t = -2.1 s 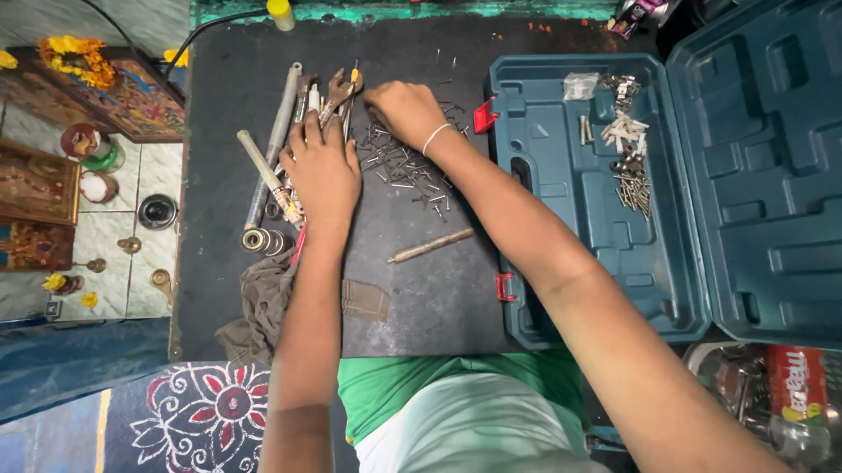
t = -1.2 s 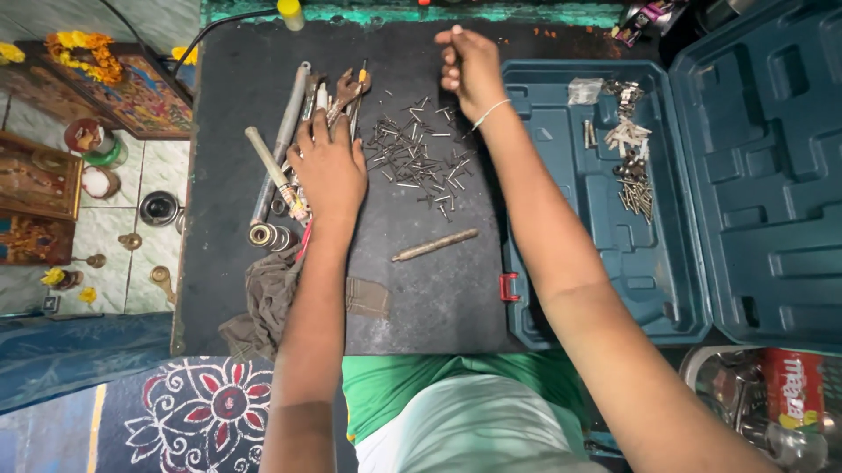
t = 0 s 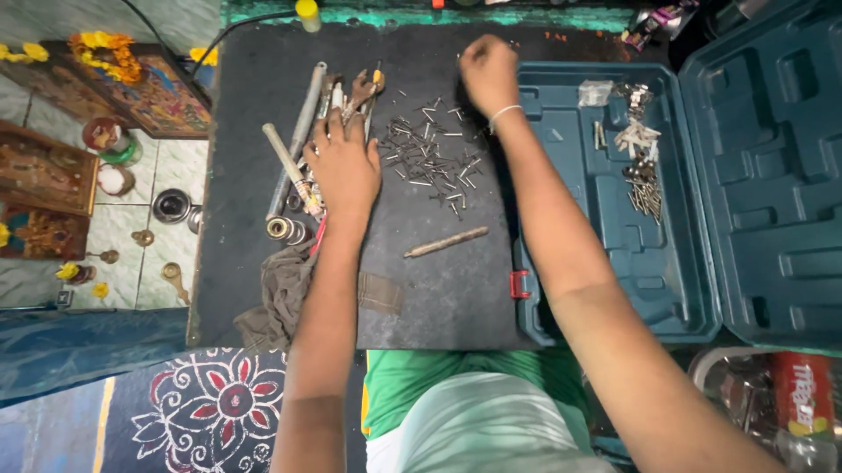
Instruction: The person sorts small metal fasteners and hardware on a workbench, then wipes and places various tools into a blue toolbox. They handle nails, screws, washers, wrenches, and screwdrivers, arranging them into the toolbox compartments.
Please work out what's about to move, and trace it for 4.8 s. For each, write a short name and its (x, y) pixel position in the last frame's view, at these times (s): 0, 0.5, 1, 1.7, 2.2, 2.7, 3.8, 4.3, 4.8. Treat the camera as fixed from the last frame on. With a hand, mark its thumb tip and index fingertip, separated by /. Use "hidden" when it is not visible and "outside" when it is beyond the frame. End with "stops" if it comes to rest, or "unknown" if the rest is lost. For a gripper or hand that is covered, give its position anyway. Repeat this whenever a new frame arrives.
left hand: (376, 144)/(355, 116) (377, 146)/(358, 117) (376, 144)/(356, 116) (378, 141)/(359, 113) (379, 141)/(360, 111) (377, 143)/(358, 113) (376, 137)/(355, 107) (375, 136)/(353, 103) (377, 125)/(353, 92)
right hand: (469, 53)/(471, 53) (486, 14)/(488, 43) (446, 49)/(460, 62) outside/(489, 24) (458, 17)/(468, 49) (461, 23)/(450, 35) (367, 8)/(384, 21) (377, 7)/(385, 15) outside/(403, 16)

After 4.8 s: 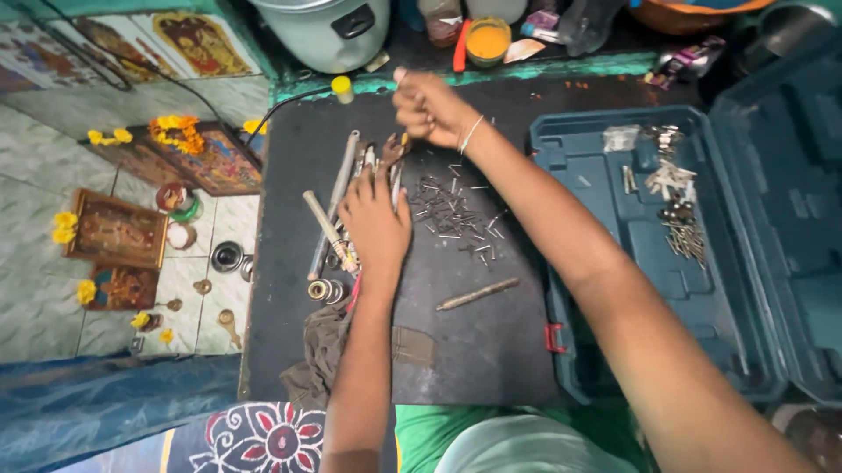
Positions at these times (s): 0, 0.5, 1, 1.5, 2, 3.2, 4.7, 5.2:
handful of small dark nails: hidden hidden hidden (433, 199) hidden hidden (486, 210) (496, 196)
left hand: (403, 191)/(380, 164) (413, 181)/(411, 173) (409, 184)/(407, 179) (423, 193)/(422, 183) (449, 230)/(446, 223) (434, 203)/(432, 192) (470, 215)/(465, 209) (436, 200)/(433, 198)
right hand: (399, 72)/(424, 95) (412, 167)/(419, 189) (414, 153)/(429, 189) (422, 147)/(412, 196) (454, 114)/(451, 136) (417, 170)/(430, 204) (486, 172)/(472, 204) (494, 175)/(490, 193)

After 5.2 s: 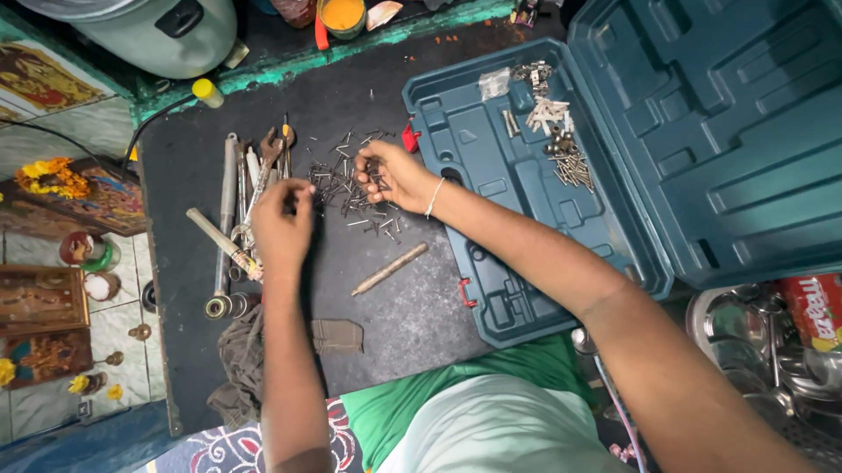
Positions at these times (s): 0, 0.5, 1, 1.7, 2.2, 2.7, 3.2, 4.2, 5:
handful of small dark nails: (372, 169) (377, 167) (375, 170) (371, 190) (368, 192) (381, 171) stops
left hand: (308, 191)/(306, 189) (328, 213)/(321, 204) (327, 211)/(317, 205) (360, 198)/(356, 189) (353, 194)/(354, 180) (326, 199)/(321, 189) (329, 198)/(330, 188) (337, 201)/(330, 191) (328, 197)/(324, 195)
right hand: (364, 149)/(365, 168) (361, 140)/(373, 166) (360, 145)/(372, 169) (358, 148)/(354, 180) (353, 165)/(354, 188) (362, 146)/(364, 160) (364, 147)/(364, 161) (360, 151)/(362, 166) (360, 153)/(362, 168)

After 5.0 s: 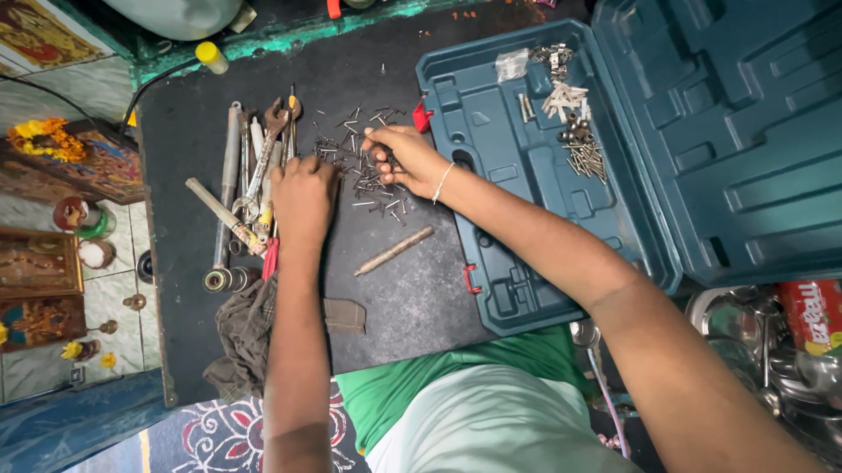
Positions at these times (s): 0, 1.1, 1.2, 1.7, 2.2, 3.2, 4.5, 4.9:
left hand: (334, 176)/(330, 174) (364, 167)/(358, 161) (341, 158)/(341, 153) (332, 174)/(330, 165) (335, 163)/(327, 161) (342, 163)/(346, 152) (358, 156)/(356, 156) (386, 162)/(379, 159)
right hand: (370, 132)/(371, 148) (386, 122)/(370, 150) (385, 120)/(371, 150) (378, 123)/(393, 144) (377, 125)/(388, 146) (382, 122)/(390, 144) (387, 117)/(385, 143) (389, 115)/(369, 152)

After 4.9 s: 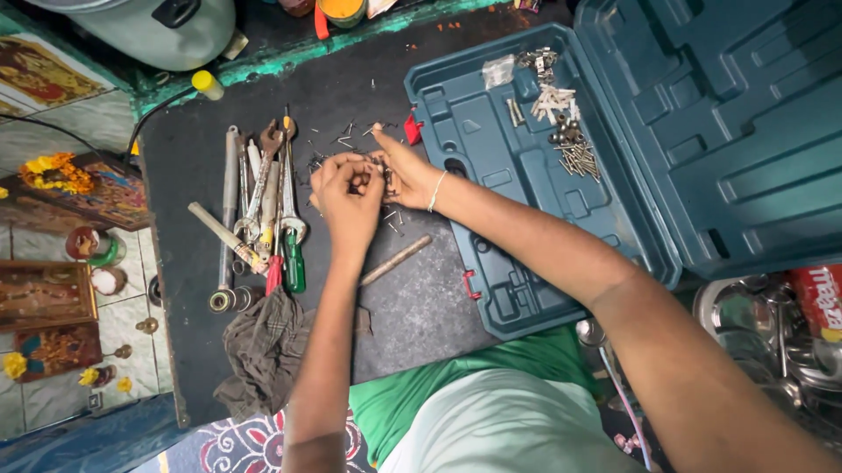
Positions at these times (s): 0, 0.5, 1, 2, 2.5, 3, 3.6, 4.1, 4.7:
handful of small dark nails: (387, 175) (388, 153) (387, 156) (386, 159) hidden hidden hidden hidden (375, 168)
left hand: (376, 173)/(369, 170) (328, 169)/(320, 164) (339, 163)/(323, 166) (341, 158)/(336, 156) (332, 162)/(333, 150) (404, 235)/(397, 223) (398, 238)/(394, 228) (400, 230)/(398, 221) (367, 165)/(359, 161)
right hand: (377, 127)/(360, 165) (378, 131)/(377, 148) (376, 133)/(376, 152) (383, 128)/(371, 156) (371, 132)/(385, 156) (379, 121)/(393, 147) (376, 123)/(391, 149) (376, 125)/(390, 151) (366, 134)/(372, 160)

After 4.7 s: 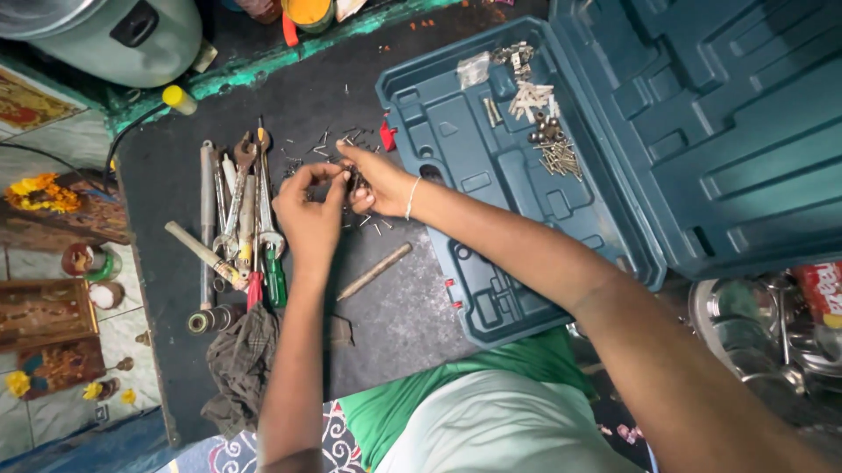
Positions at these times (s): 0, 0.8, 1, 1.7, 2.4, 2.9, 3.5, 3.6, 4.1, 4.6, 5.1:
handful of small dark nails: (354, 177) (366, 159) (368, 143) (362, 157) (337, 192) (349, 185) (420, 156) (418, 163) (422, 166) hidden hidden
left hand: (341, 177)/(332, 174) (291, 186)/(299, 187) (326, 204)/(326, 203) (365, 222)/(357, 222) (314, 211)/(304, 208) (292, 213)/(293, 202) (363, 212)/(361, 197) (367, 215)/(363, 198) (370, 213)/(359, 206) (369, 193)/(363, 187) (367, 187)/(364, 182)
right hand: (342, 144)/(349, 170) (353, 130)/(358, 153) (356, 123)/(356, 141) (358, 121)/(352, 145) (332, 161)/(327, 185) (329, 153)/(341, 178) (400, 125)/(415, 149) (403, 130)/(418, 157) (402, 133)/(418, 161) (370, 155)/(393, 190) (359, 171)/(386, 198)

